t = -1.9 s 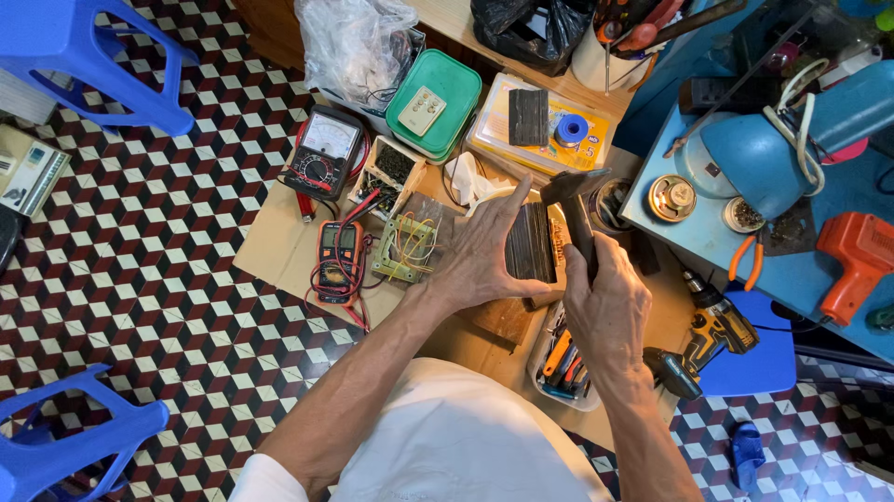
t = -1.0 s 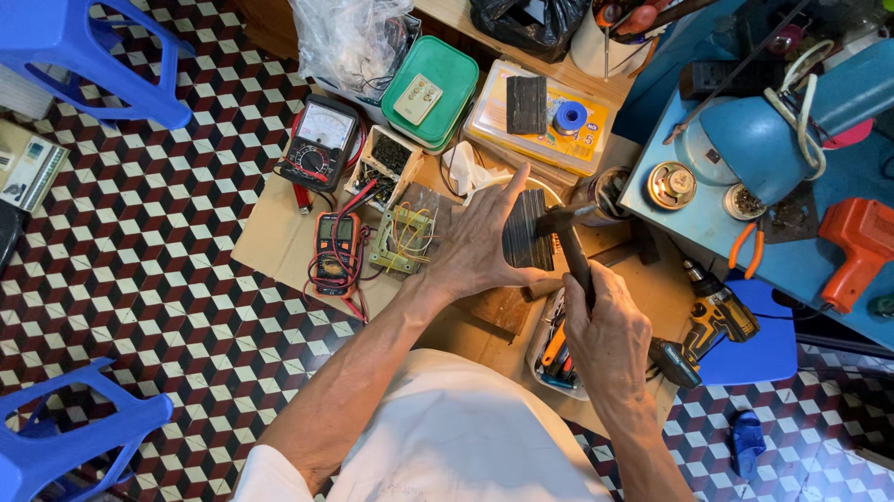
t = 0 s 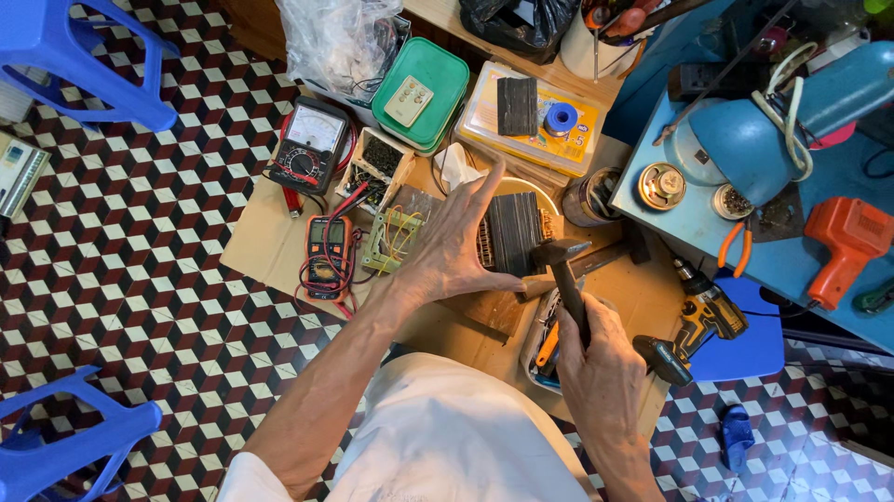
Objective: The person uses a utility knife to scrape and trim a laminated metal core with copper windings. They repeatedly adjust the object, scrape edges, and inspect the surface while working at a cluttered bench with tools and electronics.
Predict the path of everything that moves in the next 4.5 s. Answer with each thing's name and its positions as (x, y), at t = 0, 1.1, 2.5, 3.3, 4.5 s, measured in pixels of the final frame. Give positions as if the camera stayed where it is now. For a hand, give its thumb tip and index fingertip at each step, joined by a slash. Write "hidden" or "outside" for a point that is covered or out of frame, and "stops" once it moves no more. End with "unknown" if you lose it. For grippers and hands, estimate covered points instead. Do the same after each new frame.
wooden-handled hammer: (570, 290) (551, 225) (535, 287) (594, 372) (567, 378)
left hand: (522, 294)/(496, 160) (509, 292)/(488, 171) (499, 295)/(481, 172) (506, 289)/(503, 188) (507, 282)/(541, 184)
right hand: (564, 313)/(578, 295) (549, 248)/(563, 230) (532, 306)/(542, 283) (586, 371)/(594, 358) (507, 304)/(519, 290)

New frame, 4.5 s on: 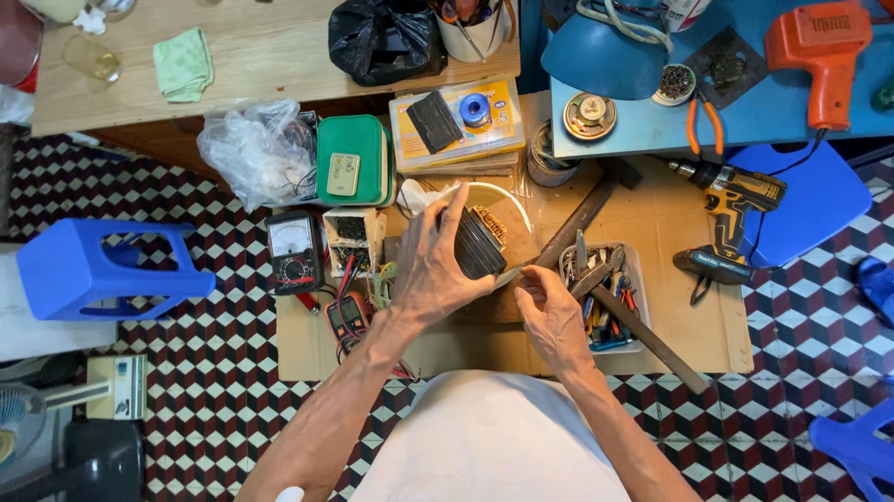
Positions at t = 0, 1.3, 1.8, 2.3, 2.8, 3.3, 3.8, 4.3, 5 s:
laminated transformer core with copper windings: (476, 244) (472, 262) (471, 266) (505, 283) (507, 230) (490, 219) (484, 215) (498, 212) (495, 227)
flat brown board: (514, 245) (498, 217) (498, 205) (456, 270) (456, 270) (456, 270) (456, 270) (525, 280) (527, 255)
left hand: (492, 278)/(461, 182) (450, 243)/(451, 223) (449, 252)/(445, 226) (481, 265)/(479, 240) (498, 224)/(493, 196) (492, 228)/(478, 180) (490, 227)/(471, 181) (526, 238)/(469, 167) (489, 259)/(509, 187)
right hand: (519, 291)/(526, 271) (521, 243)/(531, 243) (528, 234)/(532, 231) (584, 283)/(564, 279) (518, 249)/(517, 236) (498, 253)/(517, 230) (543, 264)/(560, 246) (534, 256)/(550, 236) (541, 244)/(535, 234)

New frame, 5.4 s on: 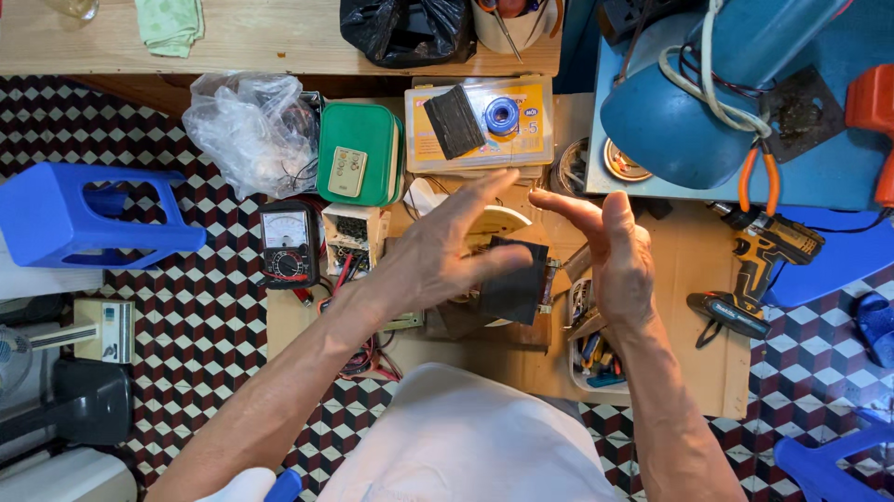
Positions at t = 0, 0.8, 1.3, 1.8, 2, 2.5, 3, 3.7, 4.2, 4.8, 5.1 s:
thin dark metal blade strip: hidden hidden hidden hidden hidden hidden hidden hidden hidden (385, 284) (437, 421)
left hand: (520, 262)/(510, 172) (484, 223)/(506, 203) (478, 238)/(505, 215) (460, 269)/(470, 236) (467, 319)/(465, 294) (469, 328)/(466, 312) (383, 277)/(389, 283) (454, 170)/(415, 83) (467, 150)/(428, 64) (415, 365)/(346, 223) outside/(388, 378)
right hand: (626, 196)/(545, 199) (631, 233)/(533, 233) (609, 252)/(520, 244) (635, 318)/(571, 274) (578, 327)/(582, 292) (547, 338)/(570, 298) (532, 331)/(561, 287) (519, 362)/(551, 322) (553, 375)/(587, 342) (542, 366)/(524, 344) (447, 413)/(441, 405)

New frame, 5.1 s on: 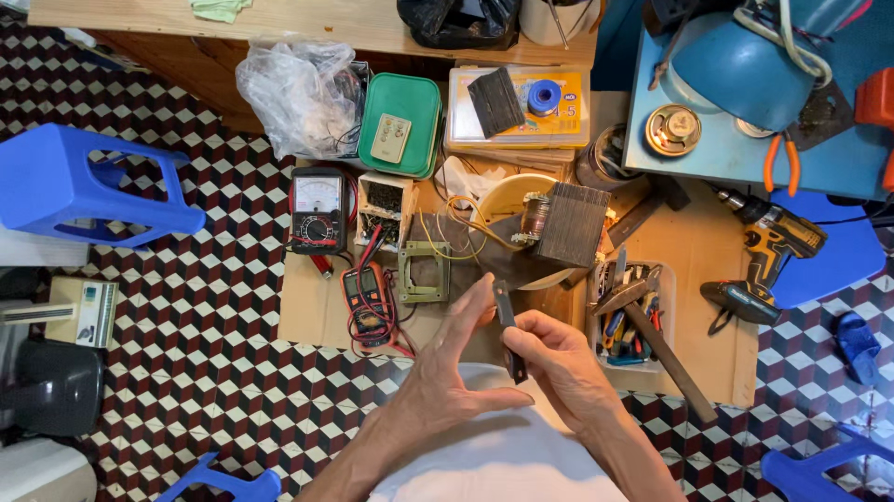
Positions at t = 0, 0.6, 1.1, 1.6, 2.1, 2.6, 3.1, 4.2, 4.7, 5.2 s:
laminated transformer core with copper windings: (571, 224) (571, 224) (571, 224) (571, 224) (571, 224) (571, 224) (574, 205) stops
thin dark metal blade strip: (508, 330) (504, 307) (569, 286) (570, 246) (574, 240) (574, 239) (573, 235) (573, 226) stops
left hand: (523, 403)/(479, 278) (492, 285)/(497, 282) (527, 283)/(539, 285) (532, 266)/(528, 248) (537, 250)/(534, 239) stops
right hand: (511, 331)/(500, 331) (521, 327)/(507, 321) (575, 304)/(583, 277) (596, 258)/(600, 232) (593, 252)/(596, 228) (588, 251)/(595, 226) (587, 251)/(594, 227) (594, 232)/(596, 209) stops

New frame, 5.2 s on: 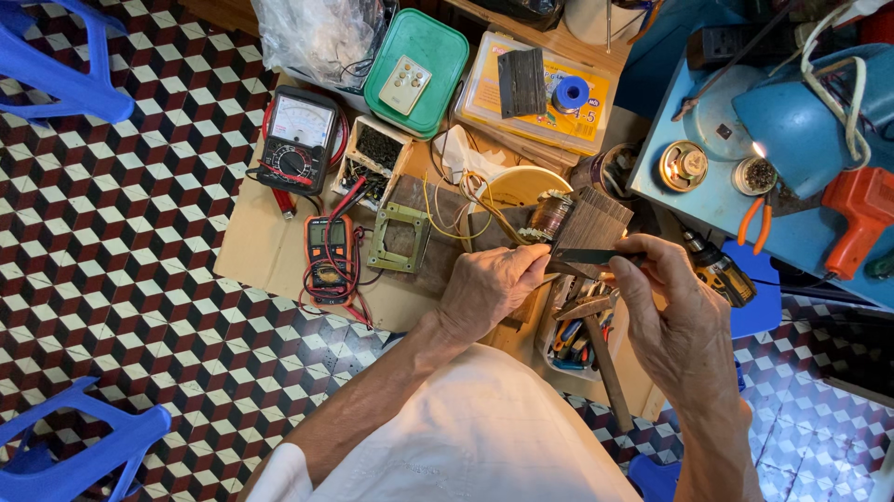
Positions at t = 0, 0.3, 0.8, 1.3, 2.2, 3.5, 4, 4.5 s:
left hand: (544, 264)/(543, 248) (545, 265)/(544, 248) (545, 265)/(544, 248) (545, 265)/(545, 248) (543, 266)/(543, 247) (556, 276)/(602, 185) (559, 287)/(552, 230) (537, 278)/(545, 247)
right hand: (618, 271)/(623, 249) (618, 270)/(622, 250) (619, 270)/(624, 252) (619, 269)/(625, 248) (594, 254)/(605, 234) (562, 273)/(587, 230) (571, 284)/(585, 253) (586, 292)/(608, 258)

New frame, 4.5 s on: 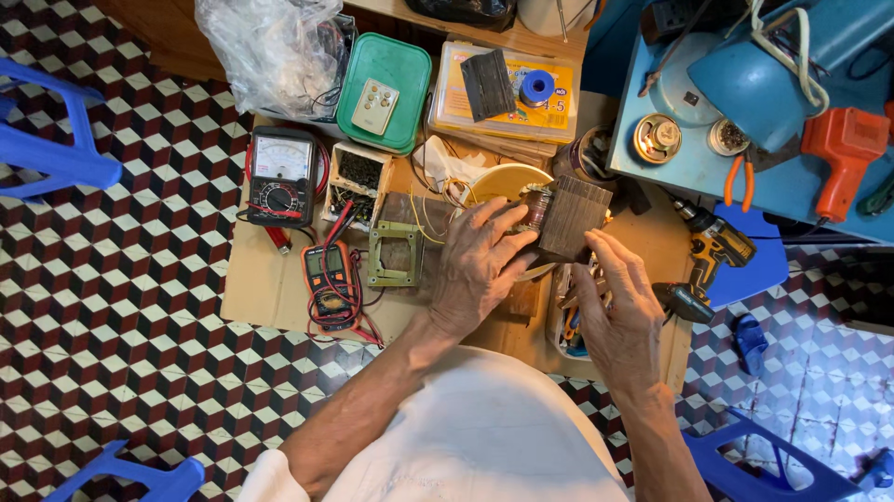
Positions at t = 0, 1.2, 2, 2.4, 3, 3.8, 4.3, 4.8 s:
laminated transformer core with copper windings: (573, 219) (575, 225) (575, 225) (568, 223) (575, 224) (580, 221) (577, 227) (582, 235)
left hand: (529, 264)/(531, 233) (573, 285)/(536, 247) (576, 279)/(536, 245) (584, 276)/(537, 244) (585, 272)/(542, 248) (588, 274)/(548, 233) (576, 281)/(550, 229) (567, 289)/(558, 214)
right hand: (577, 270)/(592, 233) (608, 275)/(631, 202) (609, 274)/(623, 204) (609, 273)/(621, 203) (608, 269)/(623, 203) (612, 261)/(626, 198) (566, 270)/(591, 173) (551, 258)/(613, 192)

